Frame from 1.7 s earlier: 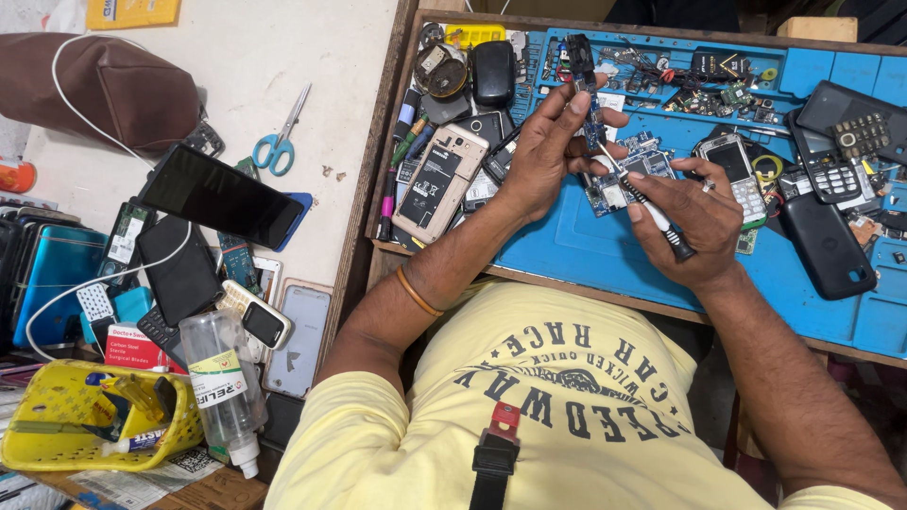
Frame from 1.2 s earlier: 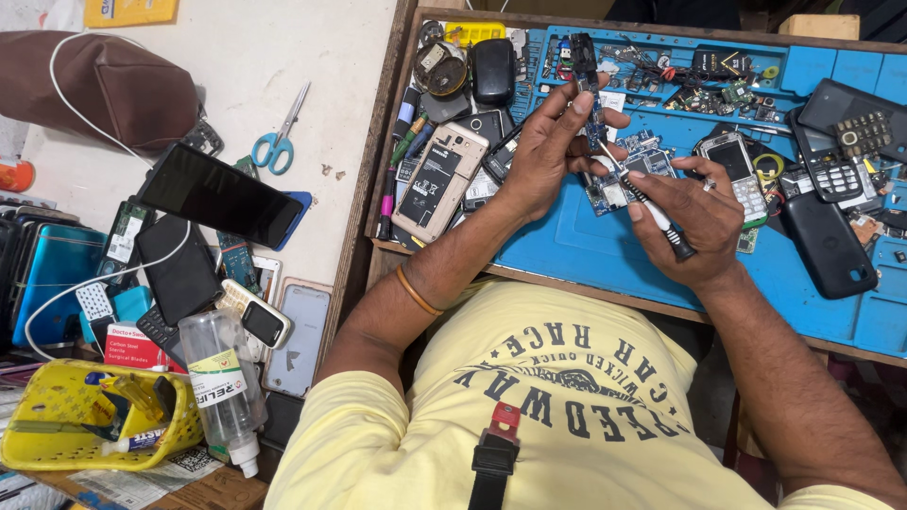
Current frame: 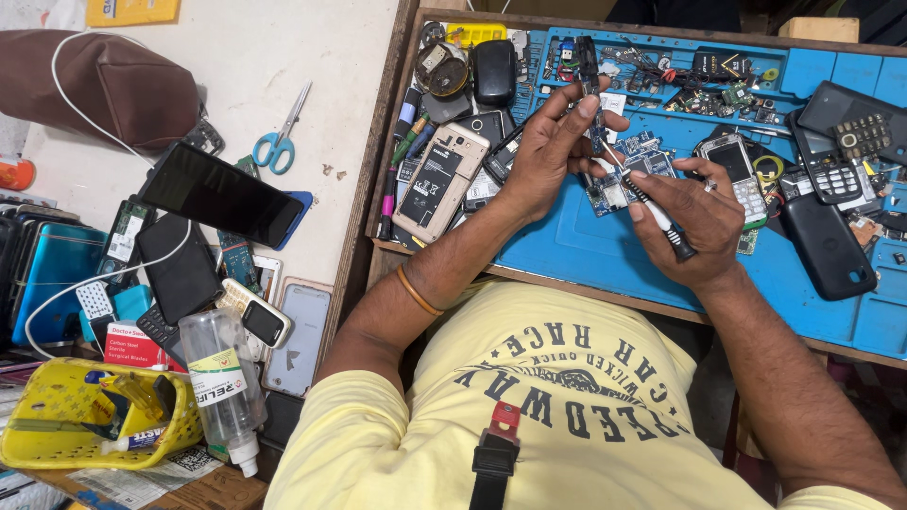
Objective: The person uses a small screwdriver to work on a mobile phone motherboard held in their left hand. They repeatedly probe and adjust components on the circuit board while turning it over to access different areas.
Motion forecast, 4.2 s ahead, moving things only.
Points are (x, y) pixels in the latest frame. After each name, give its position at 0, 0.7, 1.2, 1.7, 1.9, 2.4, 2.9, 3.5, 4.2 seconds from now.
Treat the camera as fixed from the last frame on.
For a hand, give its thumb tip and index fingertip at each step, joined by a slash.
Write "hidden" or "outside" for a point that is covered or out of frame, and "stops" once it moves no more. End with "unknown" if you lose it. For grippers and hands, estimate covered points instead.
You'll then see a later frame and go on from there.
blue phone motherboard with black end: (591, 93) (592, 93) (591, 93) (591, 92) (590, 92) (605, 94) (612, 94) (606, 84) (601, 82)
small black and white screwdriver: hidden (649, 204) (646, 203) (646, 202) (646, 202) (655, 190) (668, 181) (656, 191) (664, 188)
left hand: (584, 104)/(605, 82) (585, 106)/(604, 82) (589, 108)/(601, 78) (594, 111)/(594, 70) (594, 111)/(593, 68) (577, 96)/(620, 95) (593, 108)/(626, 117) (596, 99)/(624, 80) (586, 97)/(618, 80)

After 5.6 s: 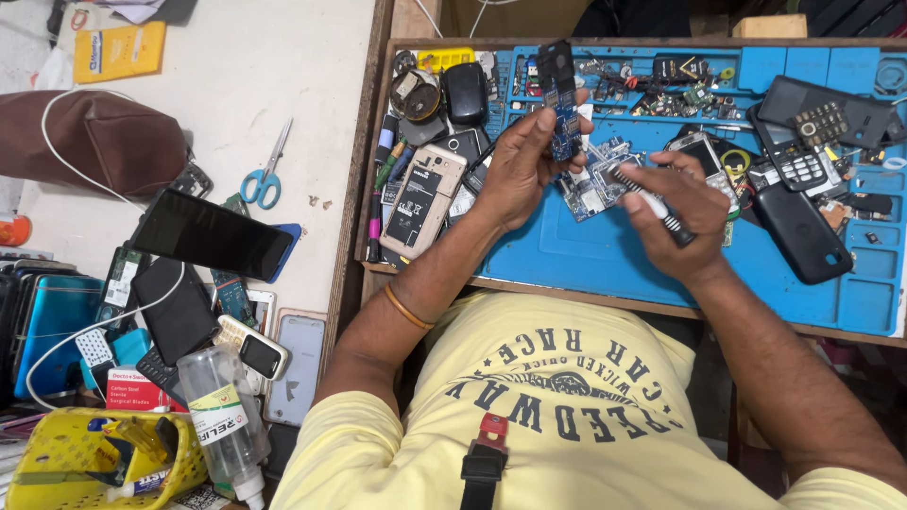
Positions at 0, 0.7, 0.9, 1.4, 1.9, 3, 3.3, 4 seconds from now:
blue phone motherboard with black end: (561, 101) (578, 111) (577, 109) (574, 109) (590, 119) stops
small black and white screwdriver: (639, 194) (647, 181) (647, 184) (674, 165) (654, 175) (654, 174) (649, 174) (644, 182)
left hand: (543, 116)/(580, 97) (560, 126)/(597, 111) (560, 126)/(595, 109) (551, 121)/(595, 109) (567, 130)/(607, 128) (571, 129)/(601, 123) (575, 132)/(605, 125) (579, 137)/(601, 134)
right hand: (627, 197)/(625, 172) (641, 186)/(635, 161) (641, 187)/(635, 163) (665, 168)/(663, 143) (639, 183)/(648, 158) (639, 180)/(645, 155) (632, 181)/(640, 156) (631, 187)/(636, 163)

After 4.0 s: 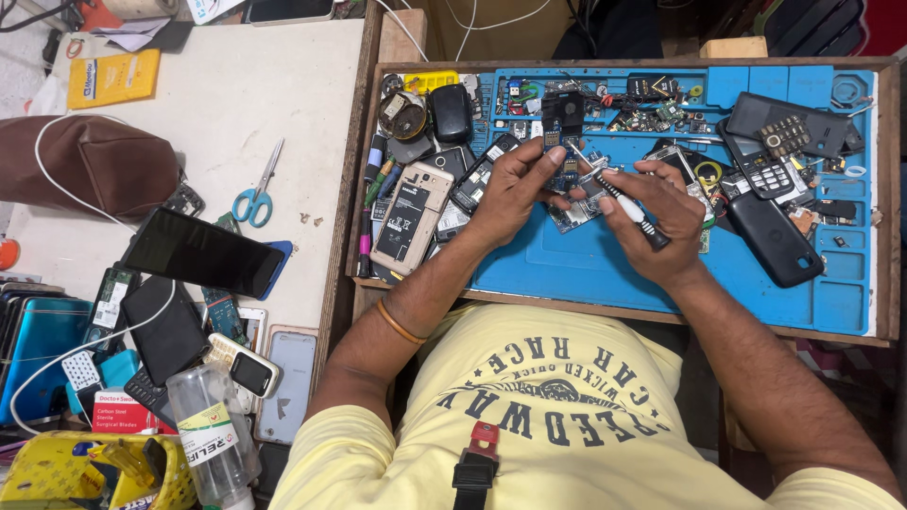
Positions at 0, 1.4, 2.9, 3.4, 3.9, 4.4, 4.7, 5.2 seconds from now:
blue phone motherboard with black end: (563, 140) (605, 185) (597, 176) (583, 168) (564, 166) (558, 172) (589, 199) (595, 197)
small black and white screwdriver: (618, 195) (644, 185) (624, 194) (619, 197) (618, 199) (630, 188) (648, 181) (643, 179)
left hand: (556, 154)/(577, 151) (594, 246)/(594, 214) (584, 209)/(575, 204) (578, 190)/(566, 200) (549, 153)/(545, 145) (568, 171)/(565, 135) (586, 226)/(606, 200) (591, 221)/(601, 209)
right hand: (606, 200)/(609, 178) (627, 179)/(619, 183) (605, 192)/(603, 208) (600, 195)/(592, 203) (598, 199)/(592, 201) (611, 188)/(601, 193) (631, 173)/(622, 181) (630, 177)/(617, 181)

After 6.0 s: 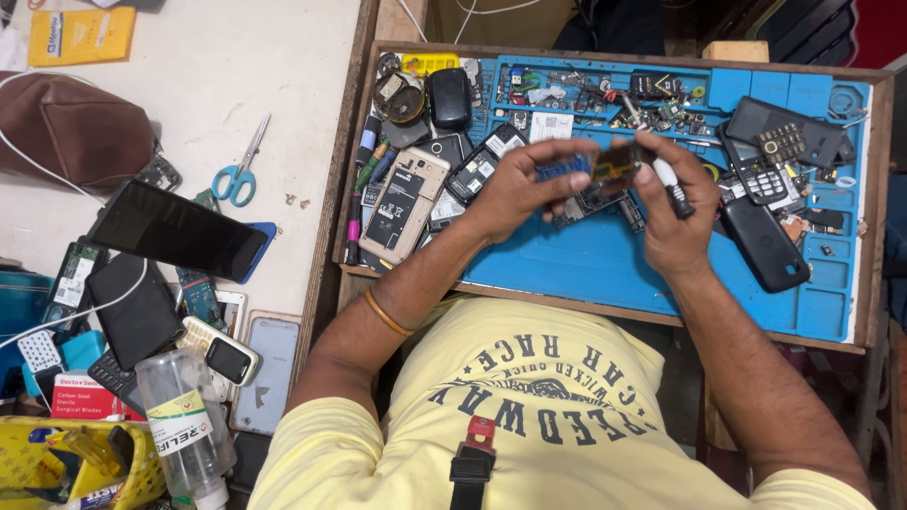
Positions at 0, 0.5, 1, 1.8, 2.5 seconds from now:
blue phone motherboard with black end: (588, 169) (579, 162) (576, 177) (583, 186) (578, 180)
small black and white screwdriver: (656, 156) (650, 168) (644, 176) (646, 179) (635, 177)
left hand: (583, 180)/(593, 151) (578, 176)/(585, 151) (579, 180)/(586, 179) stops
right hand: (640, 173)/(635, 147) (623, 171)/(627, 149) (615, 176)/(622, 168) (617, 178)/(622, 174) (618, 182)/(611, 160)

